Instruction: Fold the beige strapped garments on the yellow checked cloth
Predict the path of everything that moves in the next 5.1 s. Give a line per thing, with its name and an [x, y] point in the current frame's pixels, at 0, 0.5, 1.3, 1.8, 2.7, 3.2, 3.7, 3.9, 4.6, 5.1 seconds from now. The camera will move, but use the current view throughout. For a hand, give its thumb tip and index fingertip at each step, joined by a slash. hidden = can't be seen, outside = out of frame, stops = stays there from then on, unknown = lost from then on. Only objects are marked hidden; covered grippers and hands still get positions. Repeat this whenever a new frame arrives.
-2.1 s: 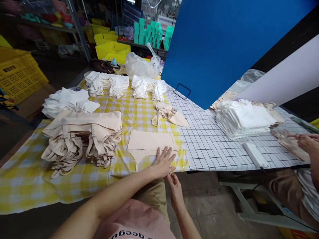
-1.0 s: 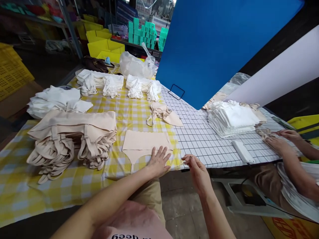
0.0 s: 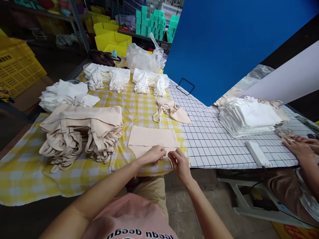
left hand: [165, 152]/[164, 157] [163, 145]/[163, 146] [166, 143]/[164, 144] [163, 142]/[163, 143] [157, 156]/[162, 146] [137, 165]/[143, 155] [137, 181]/[144, 160] [136, 181]/[144, 161] [143, 164]/[145, 156] [142, 152]/[138, 159]
right hand: [170, 154]/[167, 157] [169, 145]/[168, 148] [168, 141]/[167, 144] [167, 141]/[164, 144] [177, 168]/[178, 166] [131, 179]/[131, 175] [148, 190]/[142, 187] [153, 172]/[149, 162] [152, 149]/[151, 155] [142, 157]/[142, 155]

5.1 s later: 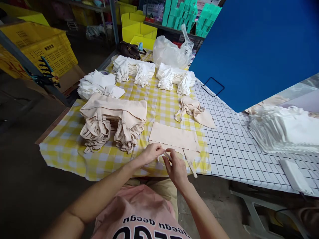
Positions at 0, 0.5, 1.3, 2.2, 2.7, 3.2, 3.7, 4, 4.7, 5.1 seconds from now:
beige strapped camisole: [173, 139] [174, 135] [174, 135] [174, 139] [174, 139] [175, 139] [191, 118] [175, 151] [191, 158] [174, 147]
left hand: [165, 150]/[160, 156] [164, 144]/[165, 144] [166, 140]/[165, 141] [158, 148]/[161, 146] [156, 128]/[152, 124] [157, 126]/[156, 127] [161, 116]/[167, 114] [149, 156]/[155, 157] [158, 141]/[158, 145] [157, 130]/[154, 135]
right hand: [165, 155]/[164, 153] [171, 144]/[169, 147] [171, 140]/[169, 143] [169, 167]/[171, 161] [198, 140]/[197, 140] unknown

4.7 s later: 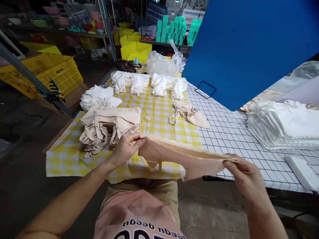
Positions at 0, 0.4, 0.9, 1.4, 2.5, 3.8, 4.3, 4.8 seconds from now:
beige strapped camisole: [182, 156] [170, 149] [174, 140] [118, 125] [114, 114] [109, 113] stops
beige strapped camisole: [196, 118] [196, 118] [196, 118] [196, 118] [196, 118] [168, 142] [169, 159] [167, 160]
left hand: [145, 139]/[146, 144] [151, 133]/[148, 138] [145, 128]/[144, 134] [53, 101]/[64, 110] [88, 99]/[86, 98] [152, 143]/[156, 144] [159, 145]/[159, 146] [161, 142]/[160, 140]
right hand: [221, 160]/[216, 160] [190, 142]/[194, 148] [201, 135]/[200, 139] [151, 105]/[157, 116] [171, 109]/[173, 107] [185, 135]/[185, 141] [182, 155]/[182, 154] [184, 161]/[182, 159]

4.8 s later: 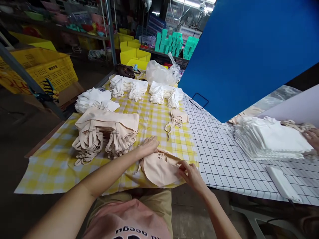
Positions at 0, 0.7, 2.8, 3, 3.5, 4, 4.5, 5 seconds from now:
beige strapped camisole: [161, 168] [181, 158] [187, 186] [165, 165] [165, 148] [164, 147] [166, 148] [167, 148]
left hand: [157, 150]/[156, 148] [151, 126]/[155, 126] [138, 144]/[129, 145] [145, 145]/[141, 146] [145, 134]/[147, 130] [159, 148]/[159, 139] [159, 151]/[159, 140] [152, 148]/[148, 137]
right hand: [179, 170]/[177, 168] [205, 171]/[204, 173] [229, 164]/[225, 164] [188, 153]/[190, 157] [182, 142]/[179, 138] [167, 125]/[167, 125] [177, 147]/[177, 140] [185, 155]/[185, 150]

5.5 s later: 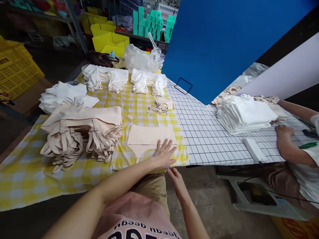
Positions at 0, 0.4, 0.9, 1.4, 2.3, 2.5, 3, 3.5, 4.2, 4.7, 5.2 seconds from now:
left hand: [175, 159]/[176, 147] [176, 161]/[176, 148] [176, 160]/[176, 148] [177, 155]/[178, 155] [169, 153]/[167, 155] [165, 147]/[165, 149] [162, 142]/[162, 143] [163, 141]/[162, 142] [161, 146]/[162, 144] [144, 145]/[151, 140] [139, 167]/[141, 152]
right hand: [168, 169]/[166, 172] [190, 183]/[185, 181] [203, 171]/[198, 170] [192, 157]/[186, 154] [172, 152]/[169, 155] [171, 148]/[169, 150] [167, 142]/[166, 146] [167, 140]/[165, 144] [169, 146]/[169, 143] [165, 183]/[161, 180] [135, 184]/[135, 188]

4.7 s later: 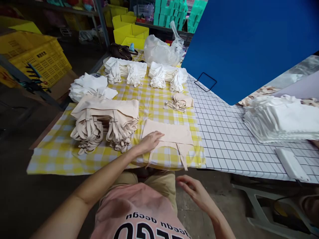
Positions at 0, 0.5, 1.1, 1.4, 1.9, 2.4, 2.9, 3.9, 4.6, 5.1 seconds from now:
left hand: [159, 141]/[166, 136] [152, 162]/[155, 147] [151, 159]/[155, 148] [152, 159]/[156, 148] [156, 144]/[158, 146] [157, 143]/[153, 149] [157, 142]/[158, 141] [159, 136]/[158, 137] [148, 143]/[153, 139] unknown
right hand: [178, 182]/[174, 179] [148, 177]/[147, 181] [165, 163]/[164, 158] [176, 141]/[173, 145] [163, 142]/[164, 146] [160, 147]/[158, 147] [163, 141]/[162, 143] [162, 136]/[161, 139] [161, 165]/[162, 159] [189, 129]/[190, 130]

